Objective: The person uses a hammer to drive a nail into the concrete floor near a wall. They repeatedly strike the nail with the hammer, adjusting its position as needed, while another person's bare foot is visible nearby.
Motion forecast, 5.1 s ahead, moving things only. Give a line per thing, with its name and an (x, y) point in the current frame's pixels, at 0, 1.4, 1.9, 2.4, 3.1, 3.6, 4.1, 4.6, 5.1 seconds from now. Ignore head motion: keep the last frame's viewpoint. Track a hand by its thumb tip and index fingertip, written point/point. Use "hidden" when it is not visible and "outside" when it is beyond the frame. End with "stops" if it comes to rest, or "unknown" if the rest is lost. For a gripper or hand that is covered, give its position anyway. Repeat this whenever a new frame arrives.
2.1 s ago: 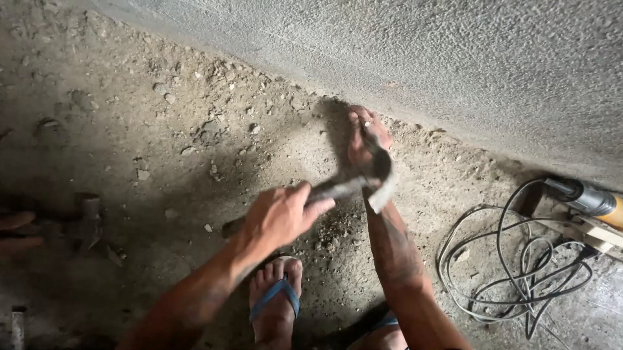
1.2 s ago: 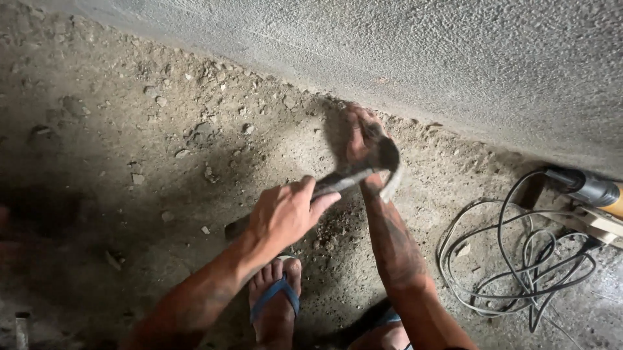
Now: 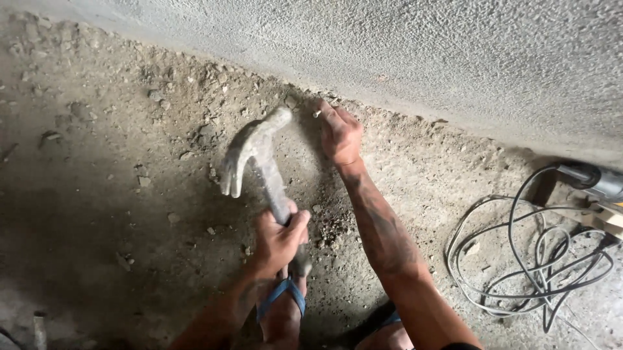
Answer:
claw hammer: (272, 183) (272, 181) (279, 169) (267, 174) (275, 168) (275, 175) (235, 181) (234, 170) (258, 179)
metal nail: (321, 112) (308, 111) (304, 102) (302, 102) (304, 101) (304, 101) (298, 102) (298, 98) (304, 113)
left hand: (306, 212)/(299, 230) (303, 216)/(297, 224) (305, 202)/(303, 212) (304, 199)/(308, 219) (300, 199)/(294, 208) (299, 207)/(297, 215) (276, 209)/(270, 216) (281, 197)/(273, 203) (290, 211)/(283, 219)
right hand: (326, 115)/(318, 105) (309, 114)/(304, 104) (304, 109)/(298, 97) (307, 110)/(299, 98) (304, 109)/(300, 95) (305, 109)/(300, 96) (298, 109)/(294, 93) (300, 105)/(296, 92) (301, 117)/(299, 110)

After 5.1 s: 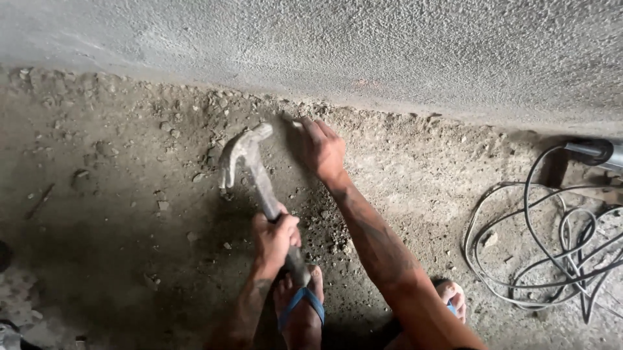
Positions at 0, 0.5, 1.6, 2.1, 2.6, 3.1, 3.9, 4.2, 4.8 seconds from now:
claw hammer: (263, 190) (252, 196) (290, 205) (313, 213) (315, 226) (307, 209) (300, 226) (296, 216) (282, 187)
metal nail: (301, 124) (306, 137) (336, 155) (332, 148) (332, 155) (332, 153) (334, 157) (323, 157) (316, 144)
left hand: (296, 216)/(290, 225) (289, 221)/(281, 225) (277, 232)/(276, 233) (294, 232)/(292, 222) (299, 234)/(294, 216) (288, 229)/(288, 216) (283, 248)/(280, 232) (277, 234)/(276, 217) (260, 207)/(259, 189)
right hand: (298, 129)/(295, 122) (314, 144)/(310, 132) (326, 150)/(324, 142) (325, 149)/(324, 144) (323, 149)/(323, 142) (318, 151)/(316, 139) (326, 153)/(323, 144) (316, 171)/(310, 143) (314, 148)/(309, 138)

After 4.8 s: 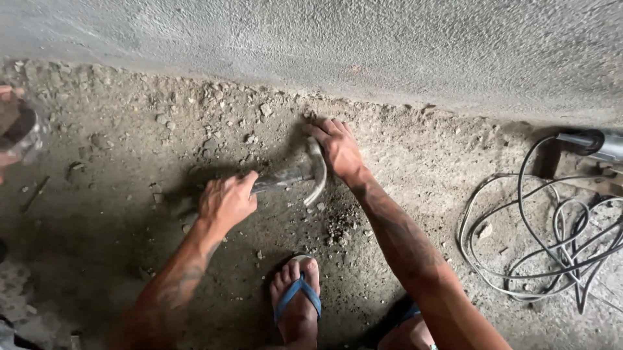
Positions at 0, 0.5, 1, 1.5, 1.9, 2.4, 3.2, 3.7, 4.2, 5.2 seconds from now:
claw hammer: (277, 180) (274, 183) (275, 198) (275, 209) (246, 194) (264, 184) (270, 179) (271, 178) (261, 179) (235, 176)
metal nail: (311, 136) (312, 138) (311, 139) (310, 145) (296, 122) (297, 120) (303, 117) (304, 116) (307, 116) (297, 122)
left hand: (255, 199)/(255, 181) (245, 196)/(255, 180) (250, 205)/(263, 185) (272, 234)/(259, 217) (270, 214)/(269, 215) (293, 202)/(286, 221) (304, 203)/(300, 223) (299, 203)/(294, 216) (294, 203)/(286, 213) (273, 199)/(265, 204)
right hand: (309, 140)/(304, 130) (308, 144)/(304, 130) (311, 140)/(305, 128) (304, 149)/(303, 132) (293, 131)/(289, 120) (293, 131)/(292, 116) (295, 126)/(293, 113) (296, 122)/(294, 114) (298, 123)/(295, 113) (291, 130)/(287, 121)

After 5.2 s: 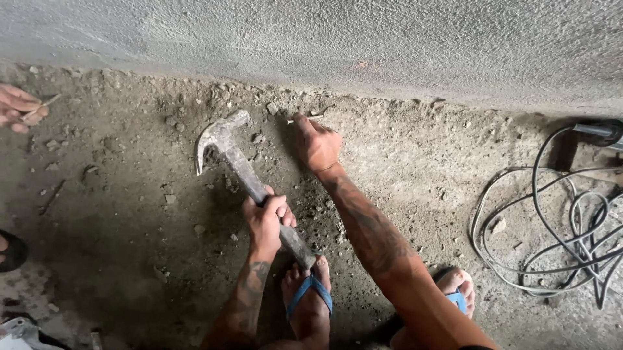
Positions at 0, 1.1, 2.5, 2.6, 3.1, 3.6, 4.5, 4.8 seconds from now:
claw hammer: (245, 175) (252, 172) (245, 170) (244, 170) (262, 169) (295, 175) (262, 176) (272, 180)
metal nail: (305, 119) (312, 114) (315, 113) (315, 113) (316, 111) (315, 111) (318, 118) (321, 118)
left hand: (283, 197)/(275, 202) (289, 196)/(281, 197) (281, 193)/(271, 195) (281, 194)/(272, 196) (296, 196)/(290, 206) (311, 206)/(303, 219) (290, 204)/(282, 215) (304, 211)/(300, 220)
right hand: (299, 127)/(295, 118) (301, 120)/(299, 111) (308, 122)/(303, 109) (309, 123)/(305, 109) (311, 119)/(308, 109) (309, 125)/(308, 109) (306, 135)/(302, 123) (307, 136)/(302, 118)

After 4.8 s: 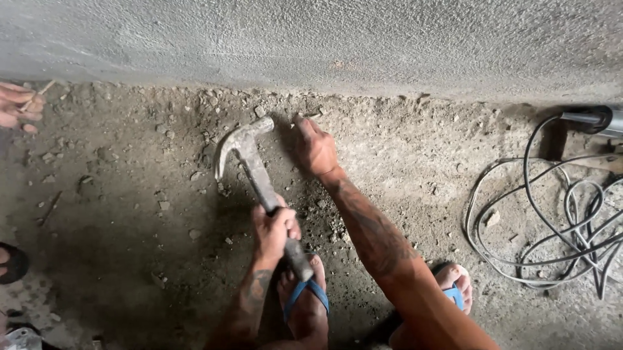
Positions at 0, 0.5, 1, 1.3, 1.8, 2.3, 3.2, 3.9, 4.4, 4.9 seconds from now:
claw hammer: (260, 182) (279, 181) (271, 180) (281, 179) (270, 180) (262, 183) (291, 185) (285, 184) (291, 178) (270, 183)
left hand: (293, 210)/(289, 220) (307, 211)/(302, 225) (300, 210)/(296, 223) (309, 213)/(304, 226) (302, 210)/(298, 226) (299, 210)/(290, 216) (325, 212)/(322, 226) (319, 211)/(314, 224) (319, 205)/(315, 218) (310, 205)/(304, 216)
right hand: (294, 136)/(289, 119) (299, 128)/(292, 114) (297, 124)/(294, 116) (298, 123)/(294, 114) (298, 125)/(296, 117) (300, 127)/(299, 120) (295, 123)/(296, 114) (304, 119)/(299, 113) stops

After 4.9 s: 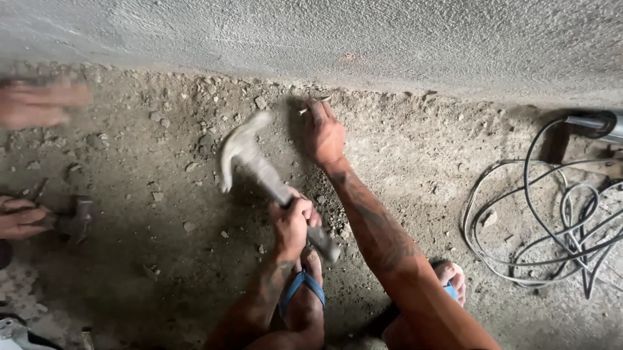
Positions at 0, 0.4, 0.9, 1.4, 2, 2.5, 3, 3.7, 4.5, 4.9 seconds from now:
claw hammer: (270, 179) (268, 183) (268, 181) (273, 174) (283, 165) (265, 164) (269, 163) (260, 168) (271, 162) (293, 159)
left hand: (310, 202)/(303, 215) (308, 200)/(299, 208) (303, 209)/(294, 217) (306, 203)/(302, 220) (306, 195)/(300, 207) (301, 192)/(298, 208) (305, 194)/(302, 206) (304, 185)/(295, 196) (308, 187)/(303, 197) (318, 190)/(311, 201)

